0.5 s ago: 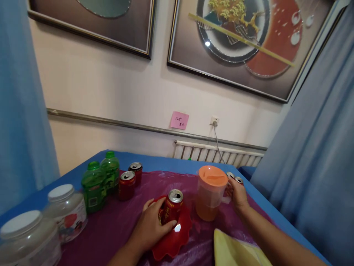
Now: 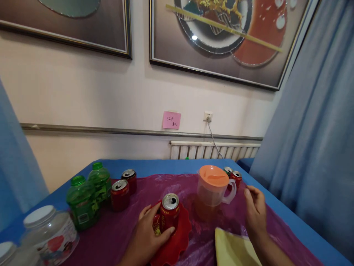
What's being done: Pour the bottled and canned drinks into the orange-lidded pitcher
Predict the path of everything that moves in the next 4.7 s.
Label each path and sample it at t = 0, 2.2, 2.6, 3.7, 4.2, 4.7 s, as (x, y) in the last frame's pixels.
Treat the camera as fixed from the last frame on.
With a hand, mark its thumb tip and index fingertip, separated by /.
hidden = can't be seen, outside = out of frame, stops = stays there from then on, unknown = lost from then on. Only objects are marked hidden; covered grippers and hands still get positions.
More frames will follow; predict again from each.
red can with gold lettering: (170, 211) (245, 192) stops
red can with gold lettering: (120, 194) (120, 194) (120, 194) (120, 194) (119, 196) (139, 210)
left hand: (167, 226)/(162, 203) (163, 212)/(160, 201) (153, 201)/(148, 195) (132, 193)/(128, 191) (129, 192)/(116, 184) (155, 204)/(139, 196)
right hand: (246, 191)/(246, 188) (245, 206)/(246, 209) (221, 256)/outside (224, 262)/outside unknown

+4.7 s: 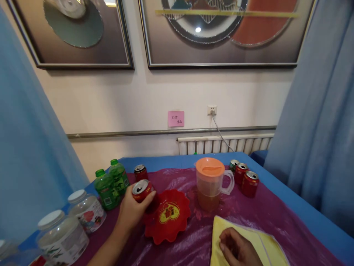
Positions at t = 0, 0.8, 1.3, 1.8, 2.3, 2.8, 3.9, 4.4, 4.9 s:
clear pitcher with orange lid: (210, 183) (210, 183) (210, 183) (205, 184) (198, 187) (196, 187) (194, 189) stops
red can with gold lettering: (144, 196) (176, 209) (165, 197) (161, 200) (164, 204) (163, 205) stops
left hand: (154, 191)/(143, 185) (178, 218)/(177, 194) (171, 204)/(164, 187) (166, 210)/(163, 193) (169, 216)/(166, 194) (169, 219)/(167, 195) (169, 222)/(166, 200) stops

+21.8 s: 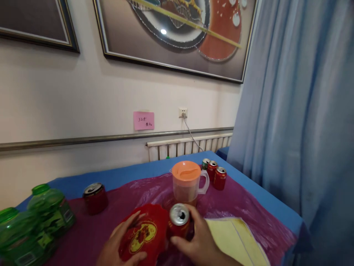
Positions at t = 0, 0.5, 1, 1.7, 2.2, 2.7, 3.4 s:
red can with gold lettering: (180, 225) (229, 188) (233, 191) stops
red cola can with black top band: (96, 198) (96, 198) (96, 198) (96, 198) (96, 198) (99, 196) (104, 194)
right hand: (175, 241)/(179, 208) (226, 187)/(232, 180) (229, 201)/(231, 196) outside (179, 244)/(181, 251) (179, 247)/(181, 252) (180, 241)/(182, 245)

